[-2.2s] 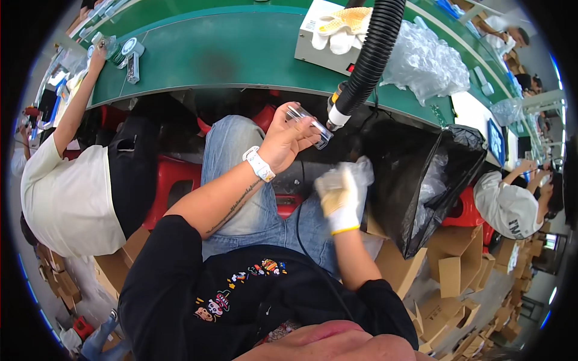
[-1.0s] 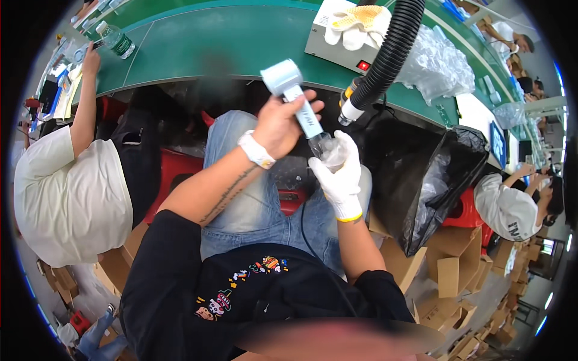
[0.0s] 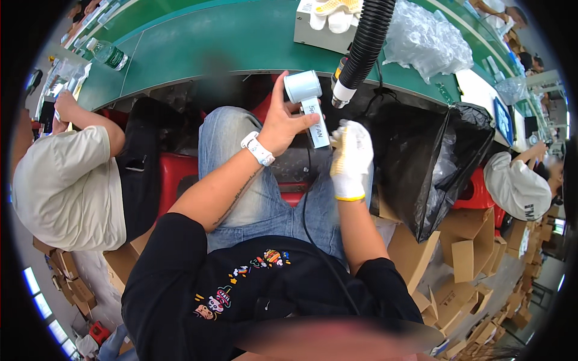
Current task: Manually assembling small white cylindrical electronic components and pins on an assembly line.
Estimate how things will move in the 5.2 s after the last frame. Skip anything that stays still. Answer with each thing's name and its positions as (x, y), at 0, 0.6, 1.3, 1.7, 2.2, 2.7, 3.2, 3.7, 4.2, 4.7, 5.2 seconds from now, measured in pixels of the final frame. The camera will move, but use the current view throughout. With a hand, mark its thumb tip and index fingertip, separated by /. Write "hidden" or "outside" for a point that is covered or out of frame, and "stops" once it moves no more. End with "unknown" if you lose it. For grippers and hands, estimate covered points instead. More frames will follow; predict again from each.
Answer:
light blue handheld fan: (309, 104) (301, 104) (318, 172) (309, 135) (287, 112) (271, 116) (258, 123) (262, 119) (267, 123) (269, 123) (268, 143)
clear plastic fan cover: hidden hidden (331, 182) (325, 134) (344, 123) (320, 116) (310, 115) (316, 116) (319, 123) (323, 126) (420, 204)
small clear plastic bag: (343, 129) (382, 145) hidden hidden hidden hidden hidden hidden hidden hidden hidden
left hand: (317, 115)/(293, 79) (306, 108)/(283, 78) (309, 185)/(309, 152) (296, 131)/(287, 112) (282, 111)/(273, 98) (259, 115)/(252, 102) (240, 121)/(242, 109) (246, 119)/(248, 106) (253, 122)/(252, 106) (251, 124)/(251, 107) (261, 131)/(258, 119)
right hand: (341, 131)/(345, 124) (348, 151)/(353, 136) (325, 198)/(319, 160) (323, 160)/(328, 126) (350, 135)/(354, 110) (325, 130)/(328, 101) (311, 133)/(314, 94) (317, 128)/(333, 106) (321, 131)/(324, 120) (335, 122)/(330, 118) (432, 212)/(436, 203)

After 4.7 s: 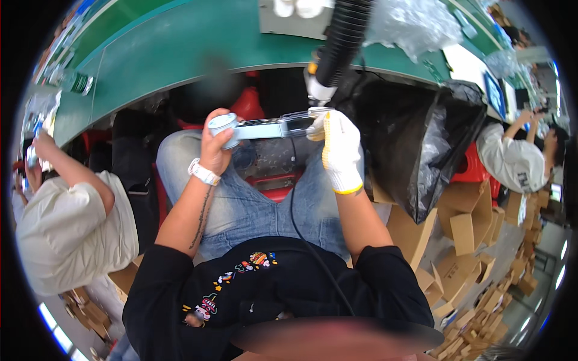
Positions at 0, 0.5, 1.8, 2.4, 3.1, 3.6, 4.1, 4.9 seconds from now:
light blue handheld fan: (246, 130) (244, 138) (274, 156) (285, 171) (271, 164) (293, 179) (303, 181) (303, 195)
clear plastic fan cover: (305, 123) (415, 190) hidden hidden hidden hidden hidden hidden
clear plastic fan cover: hidden hidden hidden (333, 132) (283, 129) (300, 145) (317, 143) (304, 114)
small clear plastic bag: hidden hidden hidden (336, 122) (300, 118) (312, 148) (443, 149) hidden
left hand: (229, 131)/(226, 111) (242, 131)/(238, 119) (268, 158)/(268, 138) (275, 169)/(299, 130) (254, 159)/(275, 135) (286, 181)/(297, 146) (297, 182)/(303, 142) (292, 196)/(297, 145)
right hand: (317, 117)/(311, 113) (428, 197)/(432, 187) (402, 43)/(410, 32) (340, 122)/(349, 116) (285, 129)/(296, 108) (308, 152)/(307, 139) (438, 148)/(446, 159) (295, 125)/(292, 100)

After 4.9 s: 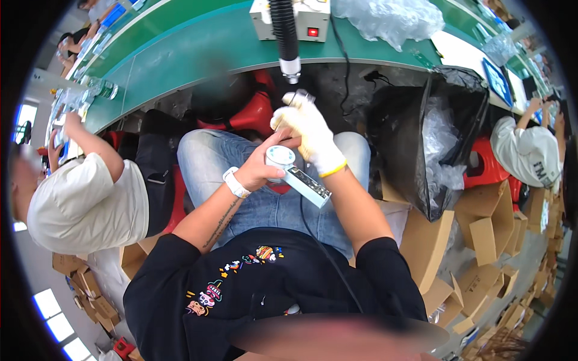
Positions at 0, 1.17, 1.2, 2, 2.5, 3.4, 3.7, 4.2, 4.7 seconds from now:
light blue handheld fan: (296, 175) (282, 131) (279, 131) (258, 140) (276, 212) hidden hidden outside outside
clear plastic fan cover: (296, 104) (304, 136) (302, 134) hidden hidden hidden hidden hidden hidden
clear plastic fan cover: hidden hidden hidden hidden hidden hidden hidden (331, 97) (278, 105)
small clear plastic bag: hidden hidden hidden hidden hidden hidden (416, 35) (343, 81) (292, 109)
left hand: (283, 173)/(292, 132) (281, 130)/(282, 104) (279, 131)/(280, 107) (247, 125)/(263, 111) (282, 224)/(286, 200) (202, 5)/outside (220, 6)/outside (260, 108)/(272, 107) (276, 98)/(294, 95)
right hand: (287, 111)/(287, 94) (328, 111)/(304, 115) (328, 108)/(302, 112) (299, 162)/(304, 118) (302, 217)/(295, 205) (404, 36)/(417, 26) (406, 43)/(416, 40) (335, 100)/(359, 80) (286, 126)/(294, 105)

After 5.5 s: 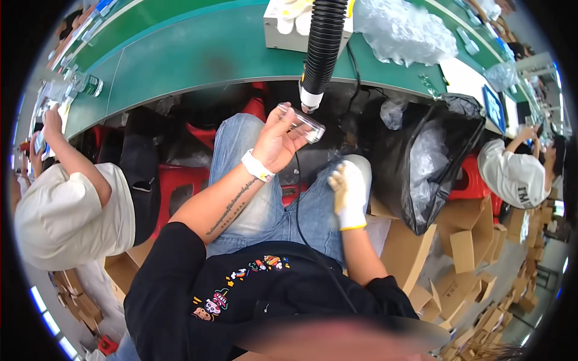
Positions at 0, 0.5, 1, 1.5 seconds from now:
light blue handheld fan: outside outside outside (172, 32)
clear plastic fan cover: (302, 123) (313, 132) (304, 162) (309, 156)
left hand: (288, 108)/(294, 108) (242, 106)/(238, 93) outside (141, 45)/(165, 34)
right hand: (346, 169)/(345, 162) (296, 146)/(299, 121) (301, 164)/(303, 149) (308, 161)/(309, 146)

